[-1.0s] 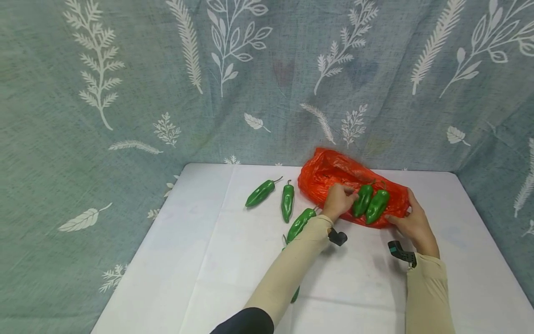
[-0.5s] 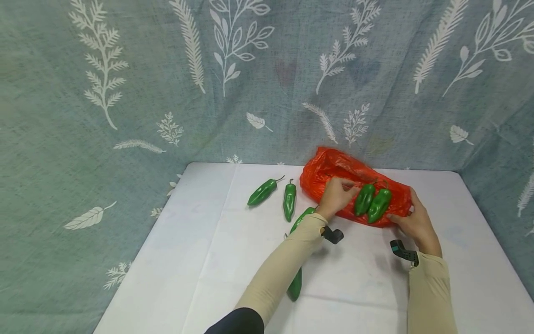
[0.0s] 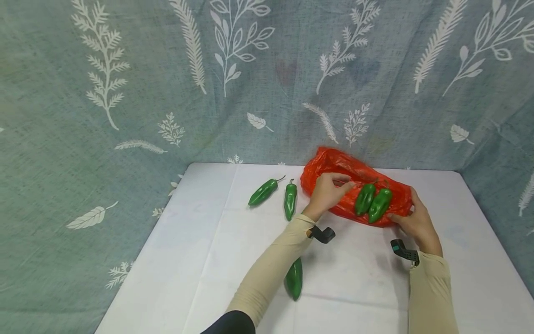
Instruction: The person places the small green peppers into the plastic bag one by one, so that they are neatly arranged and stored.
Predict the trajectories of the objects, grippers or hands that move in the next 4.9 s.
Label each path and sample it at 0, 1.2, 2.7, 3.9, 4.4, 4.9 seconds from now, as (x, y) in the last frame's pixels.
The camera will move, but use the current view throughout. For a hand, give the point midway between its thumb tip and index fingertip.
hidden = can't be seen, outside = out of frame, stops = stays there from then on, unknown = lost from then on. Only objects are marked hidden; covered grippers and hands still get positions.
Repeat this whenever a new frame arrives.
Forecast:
left hand: (342, 181) (277, 180) (241, 187) (249, 194) stops

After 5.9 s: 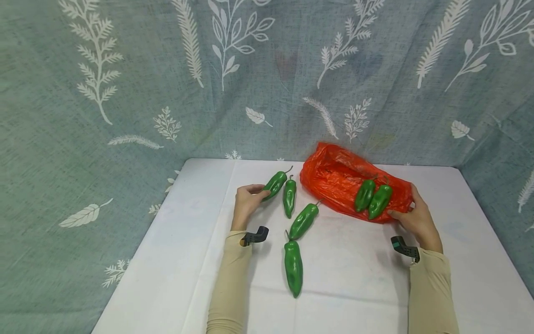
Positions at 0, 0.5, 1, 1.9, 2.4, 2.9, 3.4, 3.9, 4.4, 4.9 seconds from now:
small green pepper: (275, 185) (276, 181) (283, 177) (297, 169) (307, 168) (321, 166) (330, 168) (338, 170) (344, 174) (348, 180)
left hand: (258, 189) (260, 186) (268, 180) (282, 173) (291, 171) (305, 170) (315, 171) (322, 173) (330, 177) (333, 182)

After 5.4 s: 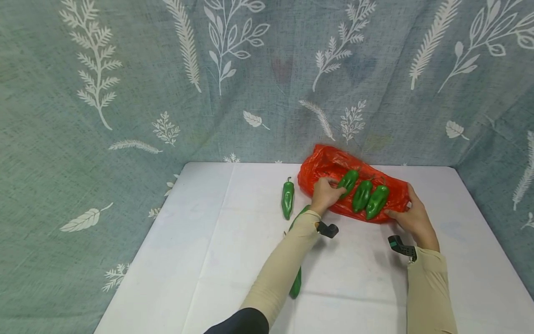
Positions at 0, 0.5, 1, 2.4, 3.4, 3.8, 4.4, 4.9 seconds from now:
left hand: (332, 187) (333, 189) (334, 192) (335, 193) (332, 180) (326, 179) (305, 183) (286, 190)

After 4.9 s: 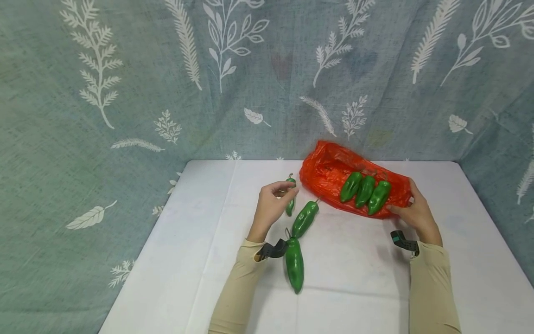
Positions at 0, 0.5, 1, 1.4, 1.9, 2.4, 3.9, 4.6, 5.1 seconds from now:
small green pepper: (305, 219) (305, 219) (305, 219) (305, 219) (305, 219) (304, 219) (302, 215) (303, 210) (305, 203)
left hand: (287, 187) (283, 199) (283, 208) (287, 215) (288, 215) (289, 215) (287, 211) (288, 205) (290, 199)

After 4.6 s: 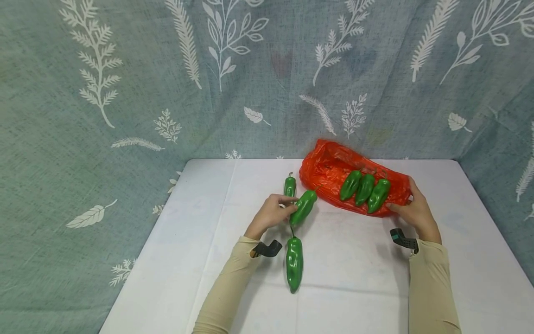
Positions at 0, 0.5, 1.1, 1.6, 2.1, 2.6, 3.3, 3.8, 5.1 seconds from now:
small green pepper: (303, 209) (305, 201) (308, 191) (310, 185) (314, 179) (320, 171) (327, 168) (332, 168) (338, 176)
left hand: (288, 204) (290, 198) (292, 188) (294, 182) (298, 176) (303, 170) (310, 166) (315, 167) (321, 173)

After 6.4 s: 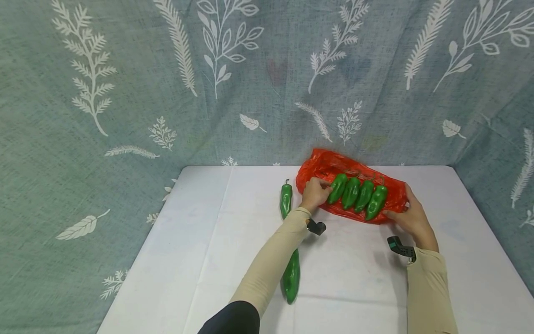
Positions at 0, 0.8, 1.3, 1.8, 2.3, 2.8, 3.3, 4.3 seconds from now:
left hand: (321, 186) (321, 187) (322, 187) (322, 183) (325, 177) (318, 176) (303, 182) (260, 183)

